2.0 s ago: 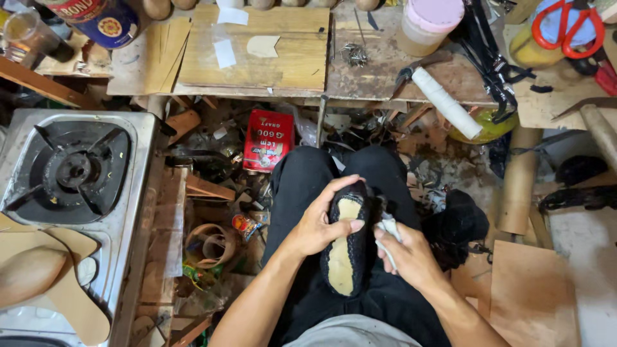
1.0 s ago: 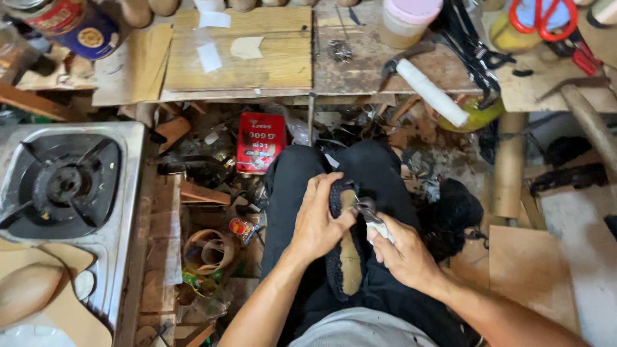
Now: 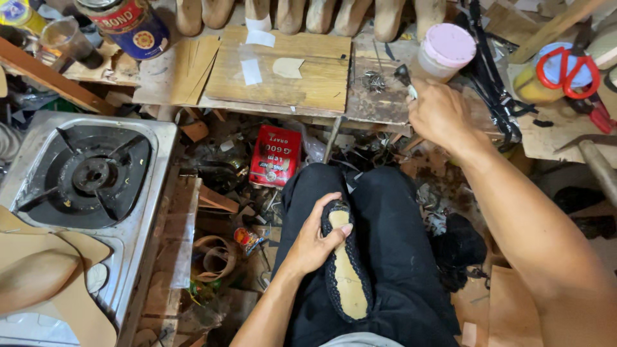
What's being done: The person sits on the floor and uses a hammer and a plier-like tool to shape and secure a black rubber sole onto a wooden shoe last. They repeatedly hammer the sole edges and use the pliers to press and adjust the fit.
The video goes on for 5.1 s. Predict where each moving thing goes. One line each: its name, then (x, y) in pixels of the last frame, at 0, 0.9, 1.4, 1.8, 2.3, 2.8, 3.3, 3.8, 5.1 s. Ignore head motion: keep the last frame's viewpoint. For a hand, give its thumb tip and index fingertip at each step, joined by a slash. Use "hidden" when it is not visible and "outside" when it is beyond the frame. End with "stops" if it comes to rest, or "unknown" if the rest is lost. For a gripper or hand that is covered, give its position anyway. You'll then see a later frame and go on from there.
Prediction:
black shoe on wooden last: (346, 262) (349, 263) (387, 271) (380, 273) (400, 279) (366, 279) (372, 284) (375, 287) (366, 288)
pincers with white wrapped handles: (410, 87) (392, 221) (438, 268) (413, 257) (451, 302) (401, 290) (417, 297) (413, 293) (401, 292)
left hand: (347, 230)/(338, 196) (354, 236)/(335, 195) (398, 262)/(387, 215) (392, 253)/(382, 206) (389, 254)/(400, 238) (363, 225)/(373, 238) (363, 229)/(373, 244) (375, 229)/(381, 247) (366, 250)/(369, 245)
right hand: (407, 95)/(405, 81) (393, 228)/(382, 225) (439, 272)/(432, 277) (408, 264)/(400, 263) (443, 300)/(437, 303) (401, 297)/(388, 292) (426, 298)/(393, 285) (423, 306)/(400, 287) (404, 298)/(393, 282)

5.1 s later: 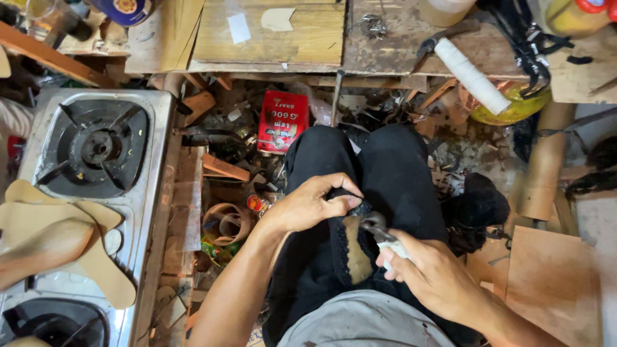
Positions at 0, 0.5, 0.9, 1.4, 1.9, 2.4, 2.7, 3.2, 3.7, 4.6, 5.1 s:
black shoe on wooden last: (353, 243) (351, 241) (353, 231) (363, 231) (366, 233) (367, 229) (366, 233) (364, 235) (362, 234) (358, 231) (358, 231)
pincers with white wrapped handles: (389, 246) (380, 223) (381, 222) (386, 196) (399, 215) (391, 206) (400, 211) (386, 217) (386, 210) (378, 223) (405, 234)
left hand: (353, 206)/(358, 201) (346, 189)/(351, 191) (343, 186)/(352, 162) (371, 207)/(371, 157) (373, 199)/(374, 163) (374, 192)/(380, 163) (376, 194)/(379, 168) (364, 202)/(370, 177) (352, 185)/(365, 173) (342, 166)/(358, 175) (339, 165)/(353, 174)
right hand: (391, 252)/(381, 237) (384, 239)/(384, 229) (375, 225)/(374, 229) (417, 219)/(394, 180) (397, 226)/(395, 194) (395, 222)/(396, 187) (402, 224)/(398, 192) (389, 234)/(391, 198) (387, 222)/(391, 216) (373, 226)/(386, 223) (385, 223)/(387, 224)

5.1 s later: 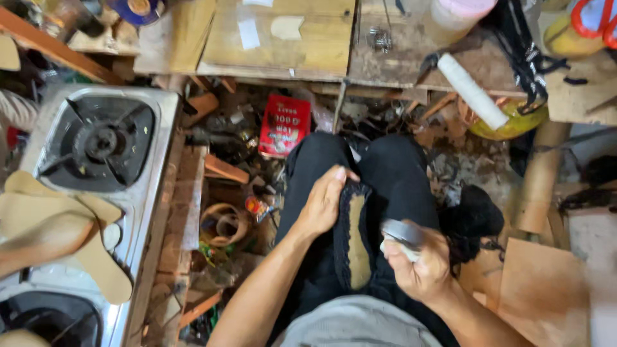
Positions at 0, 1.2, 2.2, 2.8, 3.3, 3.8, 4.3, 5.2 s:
black shoe on wooden last: (355, 236) (333, 201) (337, 194) (337, 196) (339, 197) (337, 199) stops
pincers with white wrapped handles: (401, 241) (364, 221) (339, 224) (336, 228) (341, 234) (339, 237) (344, 240) (340, 249)
left hand: (339, 171)/(352, 180) (323, 208)/(327, 187) (315, 201)/(319, 177) (310, 205)/(316, 181) (314, 213)/(323, 187) (318, 209)/(321, 185) (320, 218)/(323, 189) (321, 221)/(323, 195)
right hand: (382, 229)/(384, 231) (373, 234)/(361, 229) (342, 234)/(337, 199) (338, 236)/(334, 206) (341, 242)/(336, 217) (340, 240)/(338, 212) (340, 253)/(338, 237) (342, 253)/(339, 228)

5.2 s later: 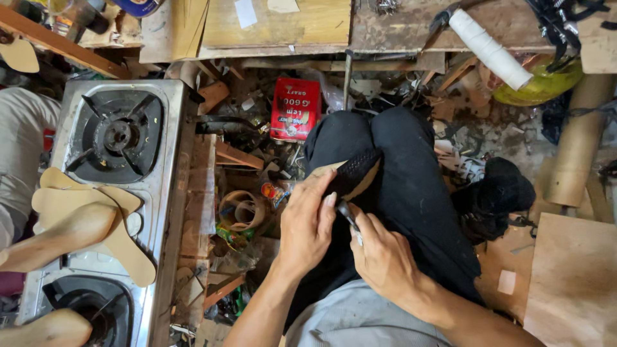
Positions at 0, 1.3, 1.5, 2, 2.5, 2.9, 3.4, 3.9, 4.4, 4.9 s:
black shoe on wooden last: (347, 180) (347, 179) (372, 170) (371, 165) (377, 164) (373, 161) (374, 155) stops
pincers with white wrapped handles: (354, 228) (389, 270) (398, 251) stops
hammer with white wrapped handle: (483, 44) (483, 44) (483, 44) (483, 44) (483, 44) (483, 44) (475, 60) (414, 189) (431, 217) (375, 188)
left hand: (330, 200)/(330, 173) (302, 181)/(306, 162) (322, 168)/(326, 151) (327, 166)/(330, 151) (346, 197)/(338, 150) (344, 187)/(340, 153) (343, 182)/(332, 143) (346, 182)/(329, 135) stops
right hand: (354, 232)/(350, 206) (376, 272)/(373, 251) (369, 210)/(372, 192) (341, 180)/(340, 174) (356, 187)/(343, 166) (389, 133)/(386, 115) (470, 88)/(492, 52) (406, 207)/(407, 190) (391, 210)/(392, 195) (375, 201)/(372, 192)

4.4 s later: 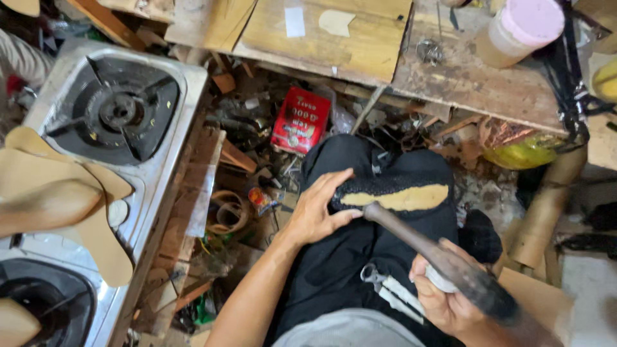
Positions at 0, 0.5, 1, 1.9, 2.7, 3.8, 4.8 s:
black shoe on wooden last: (393, 197) (393, 195) (391, 193) (388, 185) (378, 187) stops
hammer with white wrapped handle: (445, 273) (389, 229) (517, 121) (533, 122) stops
left hand: (356, 216)/(348, 169) (355, 214)/(348, 165) (353, 215)/(359, 173) (357, 207)/(359, 167) (360, 209)/(363, 169) (363, 207)/(363, 166) (363, 207)/(364, 164)
right hand: (404, 256)/(408, 241) (384, 241)/(383, 231) (516, 136)/(530, 114) (375, 191)/(361, 170) (376, 187)/(363, 167) (381, 186)/(373, 171) (381, 189)/(376, 176)

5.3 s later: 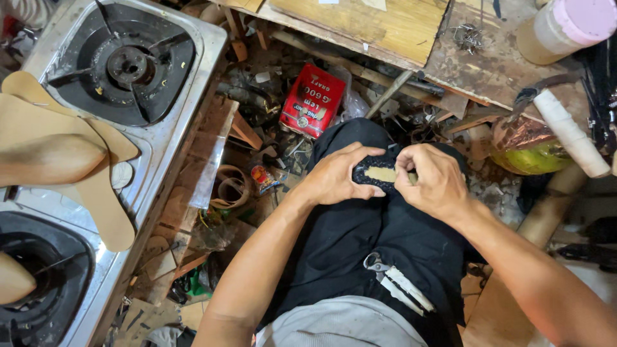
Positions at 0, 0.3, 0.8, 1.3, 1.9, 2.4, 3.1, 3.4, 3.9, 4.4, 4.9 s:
black shoe on wooden last: (393, 175) (391, 173) (395, 175) (391, 172) (391, 173) (398, 182) (405, 183) (416, 186) (422, 192) (426, 198) (420, 200)
pincers with white wrapped handles: (395, 282) (395, 282) (395, 282) (395, 282) (395, 282) (395, 282) (404, 257) (380, 260) (384, 257) (399, 266) (398, 262)
left hand: (377, 196)/(382, 153) (377, 194)/(382, 150) (377, 196)/(383, 153) (377, 193)/(382, 149) (379, 196)/(384, 153) (376, 203)/(381, 157) (363, 183)/(372, 162) (366, 198)/(379, 175) (371, 207)/(387, 183) (383, 232)/(397, 210) (376, 234)/(393, 211)
right hand: (396, 167)/(402, 159) (398, 178)/(396, 175) (406, 169)/(409, 158) (393, 178)/(392, 173) (398, 177)/(395, 167) (405, 185)/(410, 180) (393, 269)/(400, 244) (377, 254)/(369, 241) (373, 256)/(360, 241) (398, 269)/(373, 248) (390, 269)/(380, 263)

